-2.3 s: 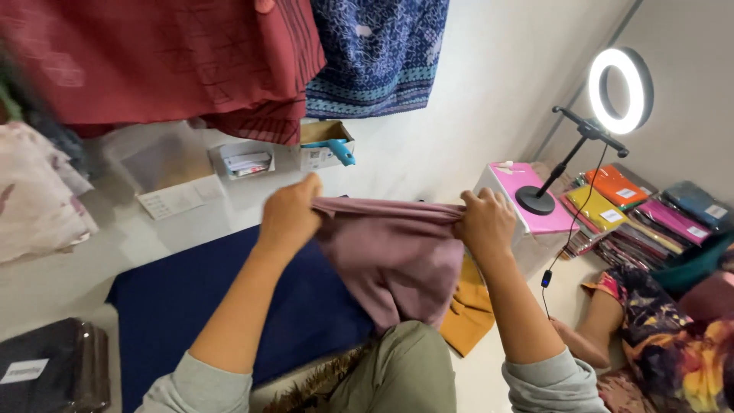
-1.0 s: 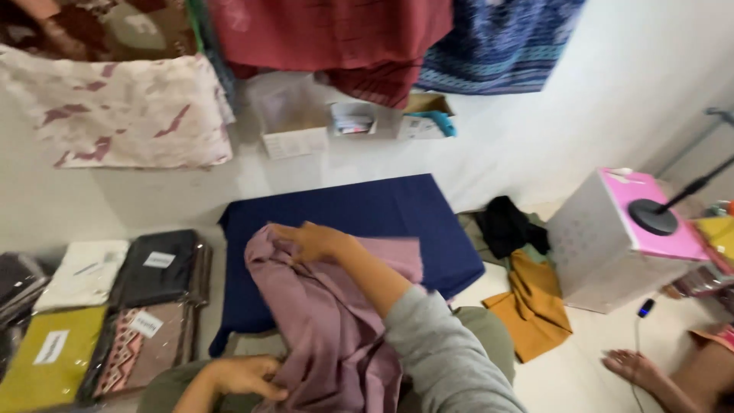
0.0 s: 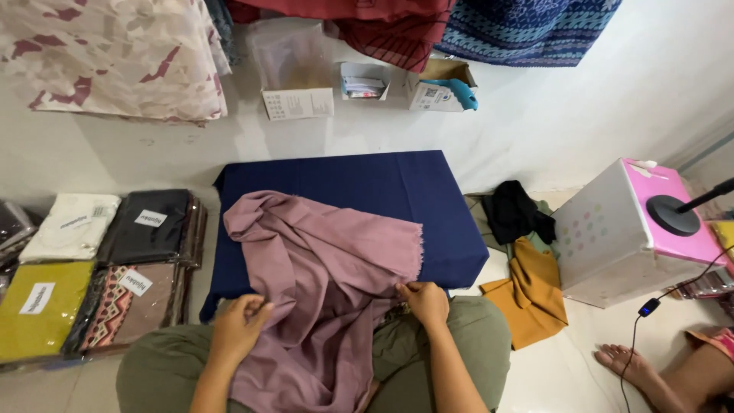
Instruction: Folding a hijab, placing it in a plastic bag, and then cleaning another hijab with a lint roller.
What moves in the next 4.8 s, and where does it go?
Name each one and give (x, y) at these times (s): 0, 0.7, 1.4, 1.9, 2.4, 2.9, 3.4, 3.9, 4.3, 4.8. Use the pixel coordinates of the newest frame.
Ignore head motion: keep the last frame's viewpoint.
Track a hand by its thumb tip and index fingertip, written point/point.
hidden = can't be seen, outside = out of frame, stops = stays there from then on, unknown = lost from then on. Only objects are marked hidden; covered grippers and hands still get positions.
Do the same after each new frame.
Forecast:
mauve pink hijab: (321, 293) (328, 308) (336, 294) (332, 243) (332, 231) (333, 238) (384, 271) (335, 218) (337, 216) (340, 204)
left hand: (271, 308)/(264, 304) (172, 366)/(168, 374) (258, 236)/(264, 218) (232, 175)/(229, 186) (231, 193)/(222, 201) (229, 190)/(223, 192) (271, 254)/(267, 250) (191, 161)/(188, 173) (239, 180)/(233, 185) (280, 168)/(274, 154)
right hand: (398, 286)/(404, 289) (475, 287)/(484, 295) (415, 288)/(416, 281) (425, 161)/(425, 158) (429, 182)/(434, 180) (438, 195)/(442, 196) (589, 210)/(597, 201) (500, 139)/(506, 115) (423, 149)/(429, 148) (382, 164)/(387, 155)

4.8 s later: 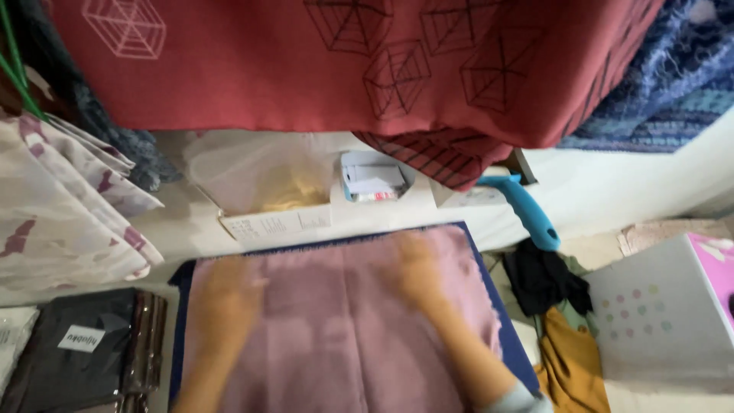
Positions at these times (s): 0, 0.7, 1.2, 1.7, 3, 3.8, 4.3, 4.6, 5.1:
mauve pink hijab: (342, 330) (335, 351) (327, 372) (330, 384) (345, 382) (336, 345) (329, 337) (342, 359) (342, 359)
blue lint roller: (517, 200) (517, 200) (517, 200) (517, 200) (517, 200) (517, 200) (517, 200) (517, 200) (540, 177)
left hand: (258, 285)/(248, 264) (311, 369)/(297, 337) outside outside outside/(227, 378) (236, 351)/(215, 322) (233, 353)/(212, 324) (233, 354)/(209, 323) outside/(128, 389)
right hand: (395, 265)/(399, 248) (359, 371)/(359, 334) (515, 384)/(517, 395) (490, 395)/(507, 390) outside/(374, 371) (449, 295)/(457, 270) (434, 256)/(445, 235) (534, 232)/(518, 236) (549, 233)/(565, 195)

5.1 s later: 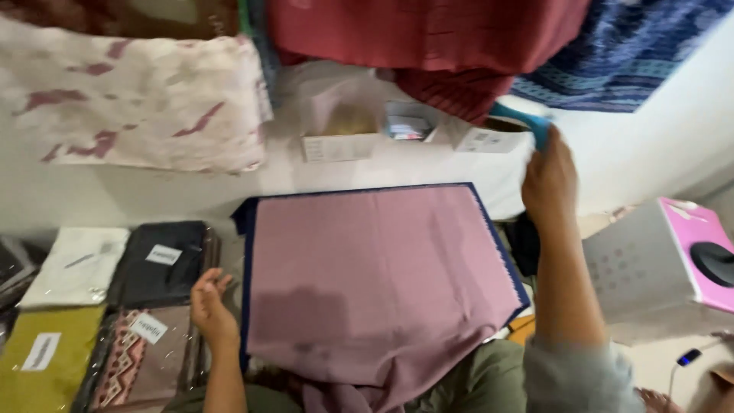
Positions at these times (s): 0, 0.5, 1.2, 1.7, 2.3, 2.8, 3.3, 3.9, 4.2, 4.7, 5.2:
blue lint roller: (528, 117) (310, 278) (335, 303) (317, 195) (390, 259) (382, 228) (423, 229) (450, 288) (458, 242) (461, 237) (475, 214)
left hand: (206, 286)/(213, 275) (224, 284)/(232, 266) (277, 281)/(269, 261) (282, 291)/(268, 265) (283, 291)/(269, 265) (279, 293)/(266, 267) (302, 267)/(285, 243) (307, 267)/(291, 241) (306, 264)/(288, 243) (303, 268)/(286, 244) (303, 269)/(286, 245)
right hand: (533, 159)/(545, 131) (331, 310)/(326, 283) (365, 333)/(354, 312) (324, 229)/(327, 205) (400, 298)/(406, 270) (390, 267)/(394, 243) (430, 263)/(433, 240) (467, 327)/(470, 302) (467, 276)/(472, 250) (468, 275)/(474, 252) (480, 246)/(487, 225)

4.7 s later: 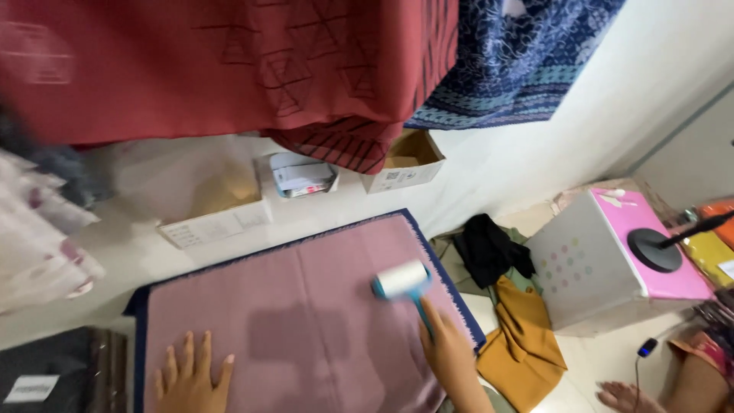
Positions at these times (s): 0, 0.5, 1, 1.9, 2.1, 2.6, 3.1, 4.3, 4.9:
blue lint roller: (405, 283) (415, 252) (373, 302) (353, 336) (370, 364) (269, 387) (456, 309) (418, 258) (468, 339)
left hand: (230, 359)/(204, 333) (231, 360)/(205, 333) (198, 368)/(186, 347) (208, 377)/(186, 350) (191, 380)/(181, 361) (191, 402)/(191, 371) (213, 399)/(206, 375) (215, 395)/(204, 365) (215, 394)/(204, 367)
right hand: (419, 327)/(421, 299) (427, 287)/(430, 261) (399, 344)/(393, 308) (375, 385)/(371, 349) (396, 396)/(388, 365) (308, 378)/(286, 367) (490, 313)/(468, 302) (429, 284)/(431, 268) (490, 380)/(491, 353)

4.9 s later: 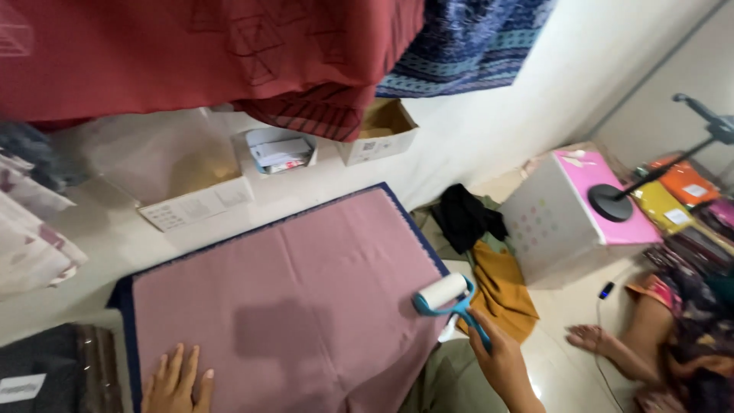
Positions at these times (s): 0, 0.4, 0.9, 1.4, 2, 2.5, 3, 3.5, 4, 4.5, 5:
mauve pink hijab: (292, 312) (292, 312) (292, 312) (301, 338) (309, 348) (312, 350) (313, 361) (319, 351) (319, 362) (318, 356) (294, 281)
blue lint roller: (447, 297) (426, 172) (397, 141) stops
left hand: (209, 372)/(195, 347) (208, 372)/(193, 345) outside/(123, 412) outside outside outside outside outside outside (54, 324)/(44, 336) (137, 264)/(121, 266)
right hand: (469, 330)/(469, 306) (466, 212)/(462, 194) (456, 220)/(457, 228) (451, 311)/(452, 307) (444, 334)/(440, 327) (457, 314)/(448, 298) (465, 299)/(460, 297) (471, 353)/(467, 350) (503, 339)/(498, 333) (482, 206)/(476, 200) (400, 196)/(393, 189)

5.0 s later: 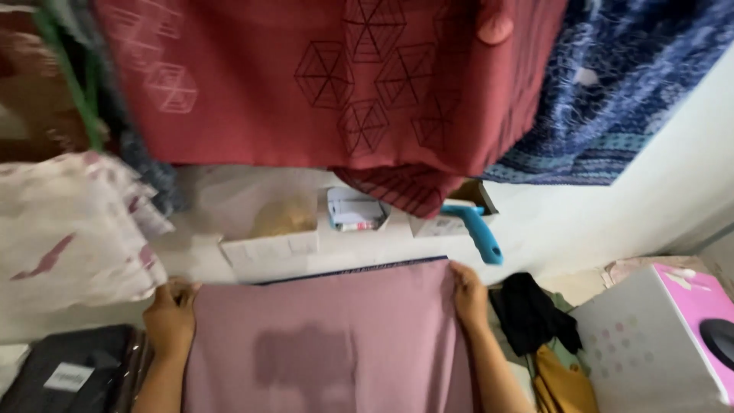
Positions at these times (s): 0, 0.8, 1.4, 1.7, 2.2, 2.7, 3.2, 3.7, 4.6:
mauve pink hijab: (330, 342) (338, 368) (335, 393) (332, 412) outside (333, 393) stops
blue lint roller: (476, 225) (476, 225) (476, 225) (476, 225) (476, 225) (476, 225) (470, 204) (252, 386) (317, 394)
left hand: (195, 286)/(182, 284) (168, 355)/(154, 356) outside outside outside/(214, 409) outside/(229, 385) outside/(194, 391) outside/(170, 396) outside/(218, 390)
right hand: (457, 276)/(451, 266) (485, 323)/(486, 310) (488, 411)/(502, 399) outside/(516, 402) outside/(390, 385) (488, 315)/(483, 307) (486, 226)/(486, 201) outside/(265, 392) outside/(329, 403)

